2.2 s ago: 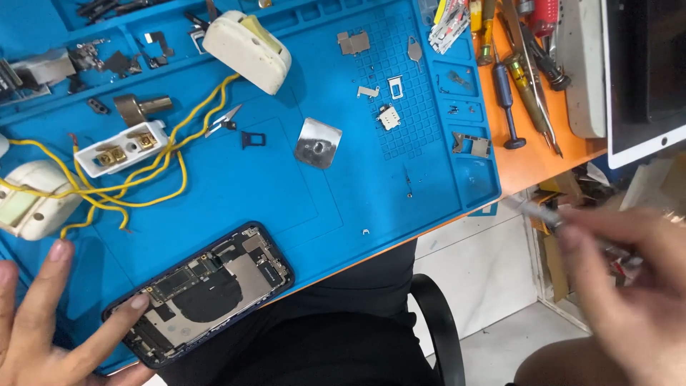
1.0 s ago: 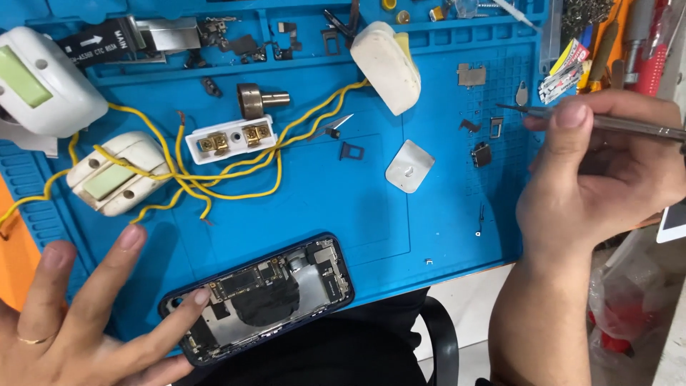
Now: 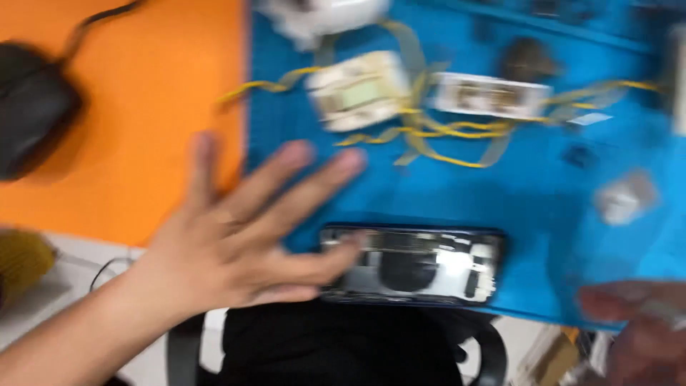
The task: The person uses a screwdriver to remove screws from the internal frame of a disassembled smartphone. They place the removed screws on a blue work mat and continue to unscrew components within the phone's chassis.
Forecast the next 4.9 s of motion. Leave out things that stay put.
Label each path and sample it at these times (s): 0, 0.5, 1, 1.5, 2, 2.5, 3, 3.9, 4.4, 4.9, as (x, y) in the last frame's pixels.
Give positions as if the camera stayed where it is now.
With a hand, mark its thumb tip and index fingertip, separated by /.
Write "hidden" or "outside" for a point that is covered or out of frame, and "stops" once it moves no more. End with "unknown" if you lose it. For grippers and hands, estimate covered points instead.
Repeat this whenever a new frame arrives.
silver precision screwdriver: (662, 313) (463, 293) (450, 288) (444, 285) (465, 283) (454, 283) (449, 277) (465, 272) (470, 290) (532, 296)
left hand: (344, 289)/(365, 229) (332, 229)/(318, 238) (333, 230)/(311, 231) (333, 235)/(307, 230) (332, 226)/(309, 230) (321, 225)/(302, 228) (383, 292)/(348, 236) (389, 279)/(366, 229) (379, 272)/(354, 225) (365, 253)/(331, 210)
right hand: (664, 330)/(607, 292) (438, 260)/(449, 266) (427, 255)/(444, 263) (422, 254)/(440, 260) (447, 255)/(466, 256) (434, 254)/(458, 253) (430, 253)/(447, 249) (438, 246)/(449, 245) (444, 268)/(460, 266) (505, 319)/(496, 260)

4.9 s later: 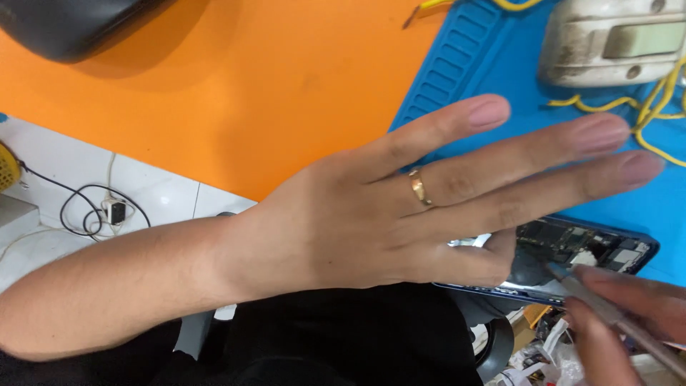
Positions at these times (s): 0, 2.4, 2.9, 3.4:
opened smartphone chassis: (539, 259) (539, 259) (539, 259) (578, 310)
left hand: (473, 252)/(493, 207) (549, 287)/(591, 260) (468, 349)/(536, 266) (482, 336)/(614, 379)

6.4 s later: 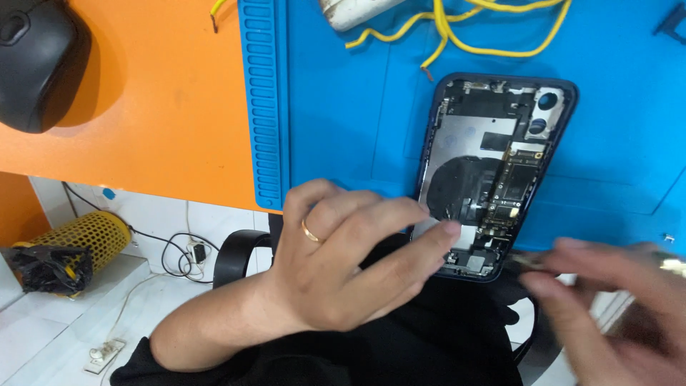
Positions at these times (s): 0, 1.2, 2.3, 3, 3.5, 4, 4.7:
opened smartphone chassis: (491, 177) (468, 180) (467, 188) (470, 184) (467, 192) (472, 188) (476, 190)
small metal SIM reader module: (525, 261) (488, 266) (480, 265) (474, 268) (470, 269) (468, 274) (476, 274)
left hand: (449, 239)/(452, 229) (439, 236)/(477, 231) (431, 252)/(443, 258) (473, 268)/(480, 241) (459, 293)/(480, 264) (479, 254)/(482, 266) (481, 250)/(472, 268)
right hand: (535, 273)/(560, 242) (494, 314)/(491, 281) (473, 303)/(478, 275) (478, 292)/(489, 272) (475, 283)/(491, 277) (470, 295)/(481, 280) (487, 295)/(505, 277)

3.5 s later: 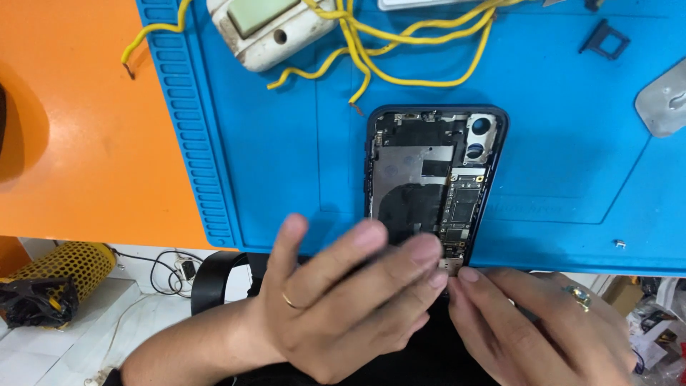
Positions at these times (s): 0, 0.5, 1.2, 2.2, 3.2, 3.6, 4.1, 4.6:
opened smartphone chassis: (431, 198) (436, 194) (438, 196) (427, 190) (433, 200) (440, 206) (441, 209) (442, 201)
left hand: (429, 304)/(447, 273) (444, 264)/(450, 273) (445, 260)/(440, 277) (435, 245)/(427, 270) (442, 254)/(434, 285) (439, 270)/(441, 288) (444, 324)/(462, 293) (449, 271)/(452, 266)
right hand: (453, 284)/(466, 278) (449, 297)/(457, 282) (465, 295)/(480, 276) (461, 289)/(478, 281) (449, 311)/(464, 283) (464, 306)/(473, 291) (467, 318)/(469, 288) (467, 310)/(484, 274)

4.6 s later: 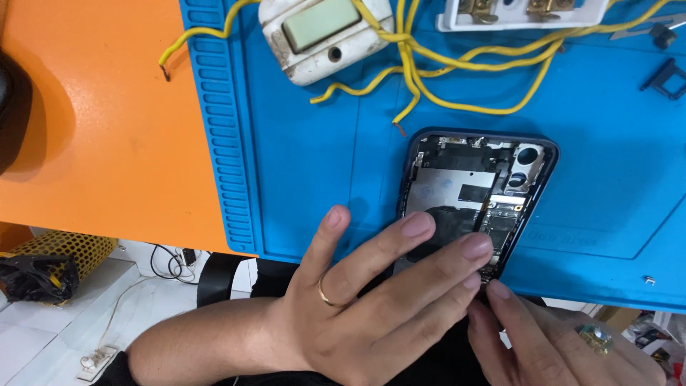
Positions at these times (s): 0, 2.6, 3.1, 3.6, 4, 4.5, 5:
opened smartphone chassis: (472, 214) (486, 266) (484, 268) (484, 265) (485, 271) (488, 280) (489, 284)
olive-handled screwdriver: hidden hidden (547, 358) (543, 359) (542, 363) (539, 373) (540, 374)
left hand: (476, 286)/(478, 281) (479, 377)/(516, 330) (487, 357)/(507, 340) (487, 370)/(508, 342) (485, 376)/(508, 340) (494, 378)/(506, 355) (497, 385)/(507, 359)
right hand: (477, 318)/(498, 285) outside/(580, 361) (561, 342)/(508, 316) (553, 357)/(512, 315) (544, 347)/(499, 319) (553, 364)/(507, 328) (552, 362)/(509, 333)

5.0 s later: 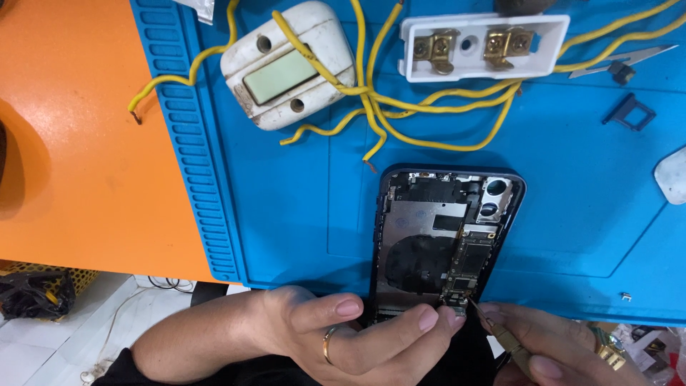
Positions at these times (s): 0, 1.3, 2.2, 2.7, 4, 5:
right hand: (525, 335)/(487, 311) (530, 345)/(487, 309) (526, 346)/(486, 313) (526, 340)/(483, 313) (526, 349)/(490, 309) (524, 359)/(495, 311)

